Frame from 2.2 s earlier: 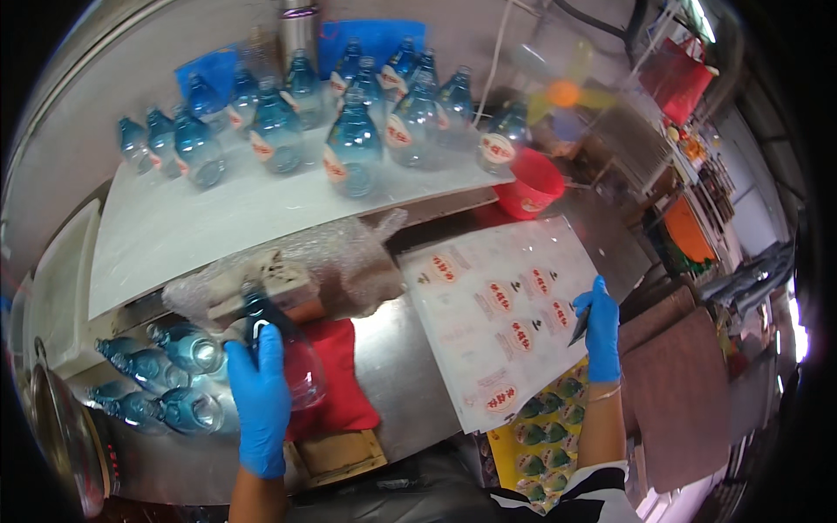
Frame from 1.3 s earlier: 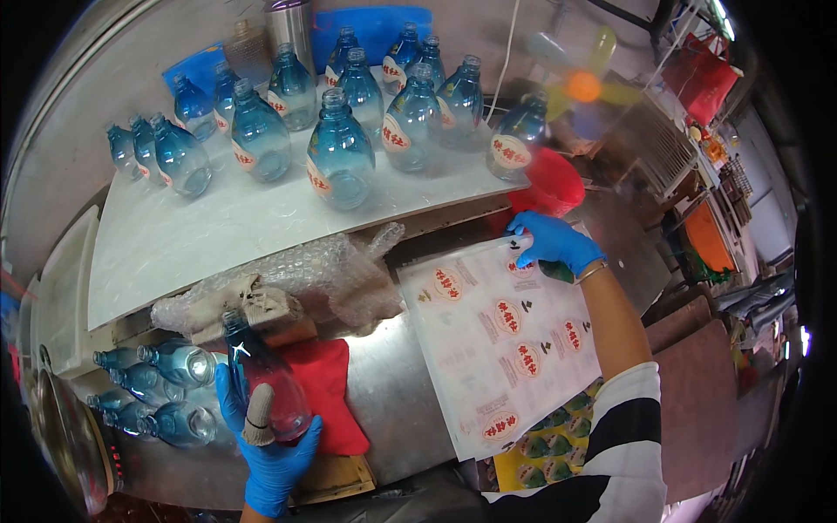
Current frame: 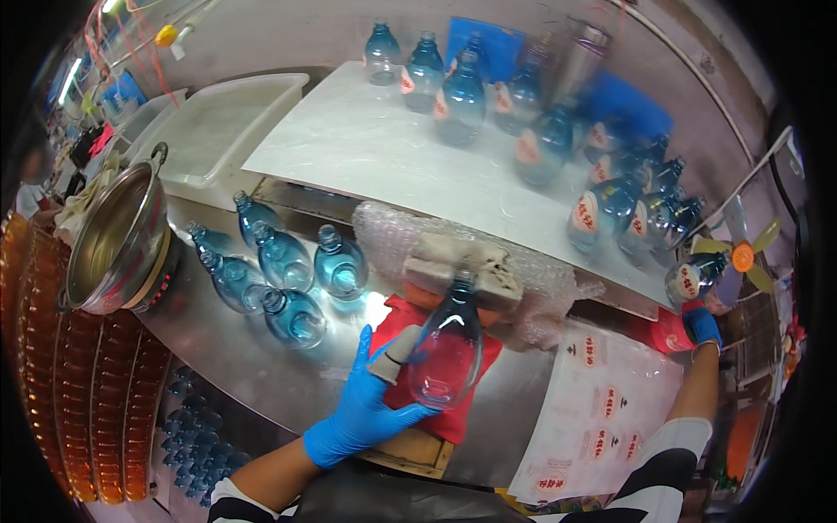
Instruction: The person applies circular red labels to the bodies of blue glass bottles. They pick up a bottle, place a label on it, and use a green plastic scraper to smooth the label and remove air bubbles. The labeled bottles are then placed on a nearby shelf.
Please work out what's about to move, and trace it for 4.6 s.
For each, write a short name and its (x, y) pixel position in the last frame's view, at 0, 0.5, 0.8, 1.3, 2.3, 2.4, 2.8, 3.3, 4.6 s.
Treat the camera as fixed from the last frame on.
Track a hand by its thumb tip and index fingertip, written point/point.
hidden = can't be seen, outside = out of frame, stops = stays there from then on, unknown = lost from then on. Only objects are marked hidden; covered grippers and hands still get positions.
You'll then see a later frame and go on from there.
round red and white label: (685, 329) (681, 338) (492, 390) (450, 359) (449, 354) (451, 353) (449, 352) stops
green plastic scraper: (645, 396) (592, 415) (534, 431) (503, 396) (481, 434) (480, 432) (473, 437) (503, 403) (460, 425)
left hand: (436, 407)/(416, 329) (439, 403)/(429, 305) (432, 414)/(426, 306) (442, 395)/(425, 302) (431, 308)/(450, 294) (425, 332)/(441, 300) (430, 379)/(433, 305) (427, 382)/(431, 303) (427, 391)/(420, 298)
right hand: (694, 303)/(691, 306) (694, 335)/(696, 323) (502, 376)/(496, 359) (472, 346)/(478, 297) (480, 367)/(479, 375) (481, 369)/(480, 375) (462, 378)/(477, 373) (536, 385)/(519, 376) (472, 358)/(475, 374)

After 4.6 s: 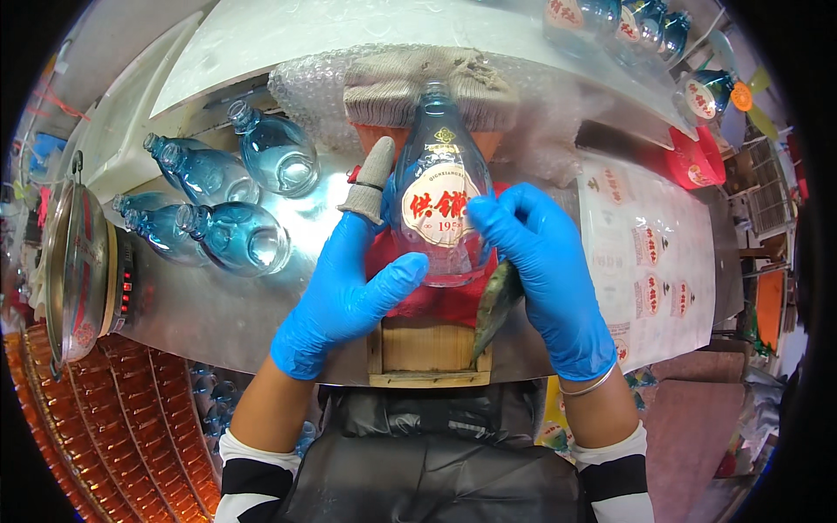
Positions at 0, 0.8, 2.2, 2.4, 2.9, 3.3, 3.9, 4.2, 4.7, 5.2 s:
round red and white label: (441, 207) (440, 207) (449, 201) (452, 200) (466, 204) (460, 205) (449, 209) (450, 208) (452, 206) (446, 203)
green plastic scraper: (494, 307) (512, 329) (500, 325) (510, 315) (511, 292) (500, 302) (548, 251) (502, 269) (490, 322) (490, 330)
left hand: (433, 268)/(384, 147) (416, 257)/(384, 151) (421, 246)/(398, 151) (429, 254)/(397, 151) (462, 292)/(370, 154) (455, 288)/(380, 178) (433, 289)/(364, 174) (443, 293)/(365, 179) (430, 293)/(343, 174) (438, 258)/(382, 178)
right hand: (481, 202)/(492, 229) (485, 257)/(492, 237) (475, 256)/(493, 235) (496, 238)/(502, 236) (524, 315)/(512, 316) (525, 333)/(501, 340) (561, 280)/(556, 281) (527, 311)/(503, 321) (513, 336)/(496, 323) (460, 243)/(492, 263)

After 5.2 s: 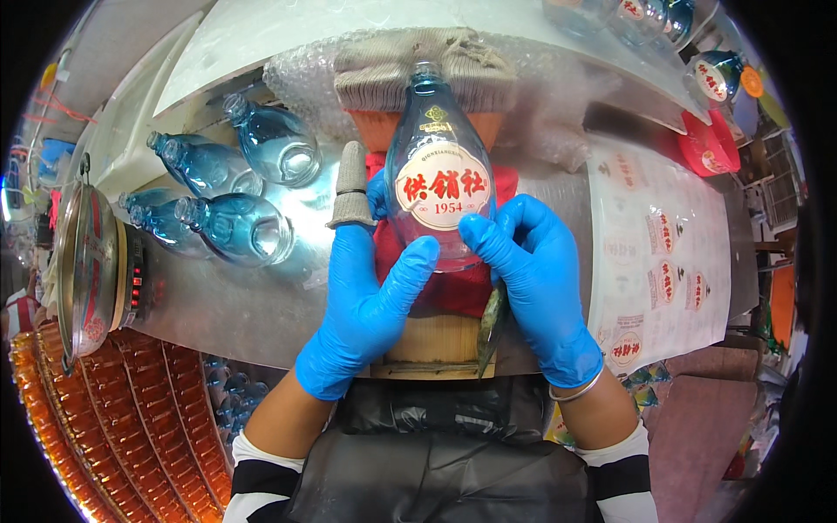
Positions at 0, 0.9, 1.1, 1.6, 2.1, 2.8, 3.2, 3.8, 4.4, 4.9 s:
round red and white label: (443, 187) (442, 181) (443, 178) (475, 182) (457, 187) (450, 206) (441, 217) (435, 216) (446, 215) (449, 218)
green plastic scraper: (492, 320) (519, 303) (513, 303) (505, 263) (520, 294) (557, 225) (548, 232) (528, 246) (515, 234) (522, 234)
left hand: (435, 244)/(379, 164) (385, 232)/(367, 175) (404, 233)/(373, 166) (462, 275)/(372, 172) (439, 272)/(390, 195) (376, 227)/(350, 145) (412, 134)/(426, 132) (426, 124)/(439, 137) (424, 129)/(431, 133) (418, 139)/(425, 137)
right hand: (459, 228)/(495, 249) (484, 225)/(486, 229) (505, 204)/(495, 230) (520, 300)/(507, 297) (500, 312)/(512, 283) (587, 174)/(565, 190) (468, 182)/(493, 192) (461, 161)/(489, 187) (451, 136)/(484, 174) (473, 122)/(487, 171)

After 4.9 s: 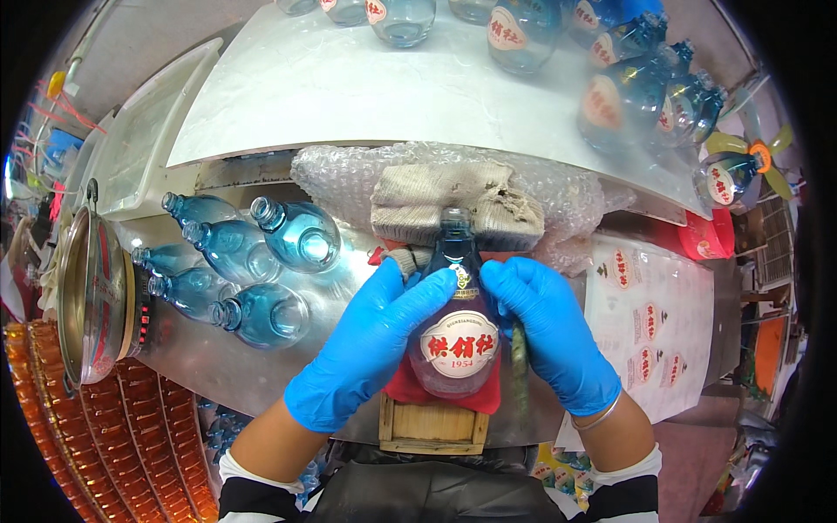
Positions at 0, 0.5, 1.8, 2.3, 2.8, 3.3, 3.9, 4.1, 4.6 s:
green plastic scraper: (519, 366) (533, 320) (515, 380) (525, 386) (522, 392) (527, 386) (533, 387) (530, 386) (568, 299)
left hand: (442, 275)/(445, 254) (439, 272)/(446, 248) (427, 324)/(422, 270) (423, 326)/(419, 269) (430, 332)/(427, 267) (432, 330)/(431, 260) (420, 309)/(427, 266) (421, 309)/(433, 273) (426, 326)/(424, 263)
right hand: (493, 261)/(498, 302) (556, 276)/(547, 269) (480, 326)/(499, 321) (488, 326)/(499, 325) (488, 337)/(506, 328) (491, 325)/(503, 320) (497, 325)/(501, 322) (494, 322)/(499, 321) (590, 262)/(567, 267)

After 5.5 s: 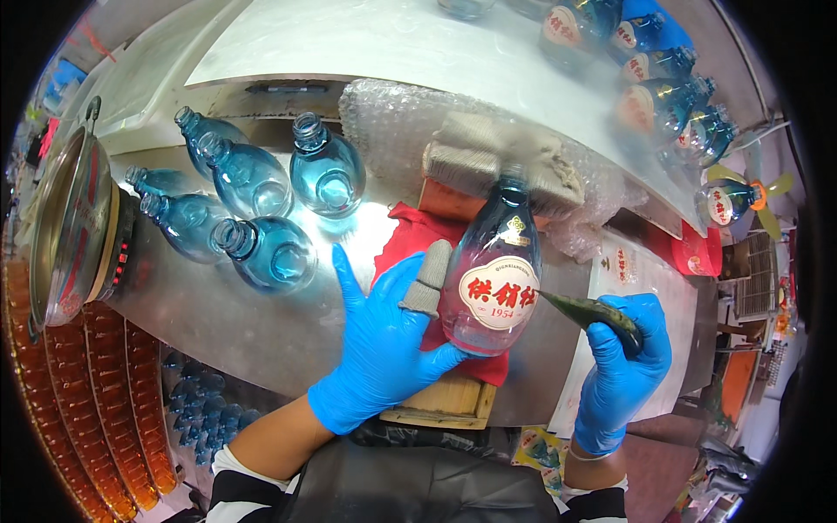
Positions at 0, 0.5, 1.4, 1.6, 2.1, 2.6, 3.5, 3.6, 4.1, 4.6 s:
blue glass bottle: (493, 272) (497, 270) (496, 271) (497, 271) (496, 266) (476, 269) (470, 270) (474, 270) (493, 269) (504, 271)
round red and white label: (500, 293) (499, 293) (502, 294) (502, 294) (499, 292) (469, 295) (461, 295) (468, 295) (502, 275) (525, 283)
green plastic scraper: (595, 318) (594, 324) (537, 387) (531, 390) (539, 390) (550, 311) (523, 359) (533, 345) (580, 277) (524, 399)
left hand: (480, 344)/(442, 238) (473, 320)/(451, 231) (464, 330)/(421, 213) (464, 329)/(423, 214) (474, 305)/(428, 196) (457, 344)/(436, 243) (453, 346)/(417, 247) (452, 343)/(425, 250) (475, 351)/(424, 233) (496, 352)/(458, 261)
right hand: (579, 328)/(609, 308) (570, 335)/(601, 313) (518, 408)/(538, 390) (513, 410)/(533, 393) (520, 411)/(543, 391) (559, 301)/(572, 288) (509, 274)/(517, 296) (520, 260)/(519, 291) (601, 266)/(609, 250) (502, 429)/(506, 436)

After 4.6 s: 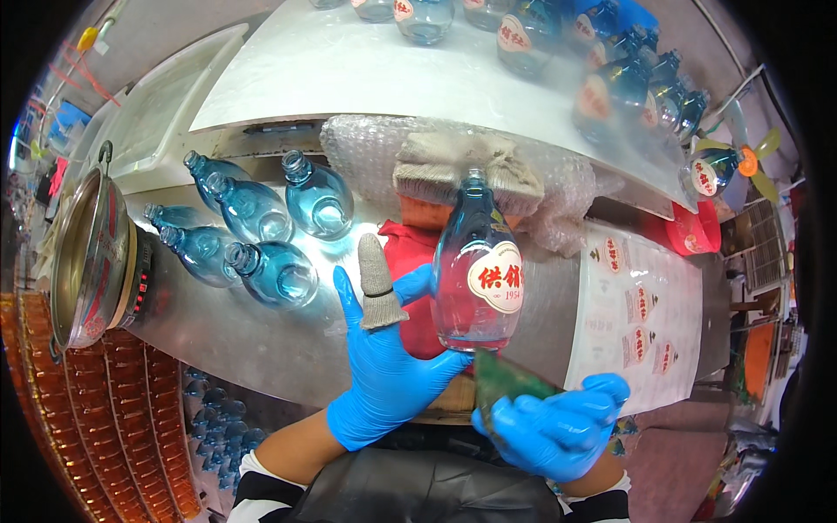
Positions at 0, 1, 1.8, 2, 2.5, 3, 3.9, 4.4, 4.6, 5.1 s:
blue glass bottle: (476, 268) (473, 268) (487, 273) (488, 270) (494, 268) (494, 268) (314, 54) (267, 9) outside outside
round red and white label: (497, 277) (476, 285) (486, 285) (482, 281) (488, 269) (490, 287) (353, 81) (281, 10) (269, 0) outside
green plastic scraper: (507, 386) (509, 382) (521, 377) (545, 331) (567, 324) (515, 396) (543, 306) (559, 320) (562, 324) (599, 405)
left hand: (477, 344)/(434, 264) (441, 339)/(440, 297) (462, 344)/(428, 246) (458, 349)/(379, 227) (458, 349)/(359, 222) (403, 221)/(417, 204) (289, 8)/(324, 21) outside outside (297, 161)/(290, 160)
right hand: (492, 418)/(490, 420) (496, 405)/(513, 385) (506, 393)/(529, 374) (531, 346)/(559, 331) (557, 325)/(581, 313) (537, 351)/(512, 357) (573, 270)/(536, 286) (585, 298)/(557, 304) (595, 289)/(568, 314) (610, 339)/(597, 377)

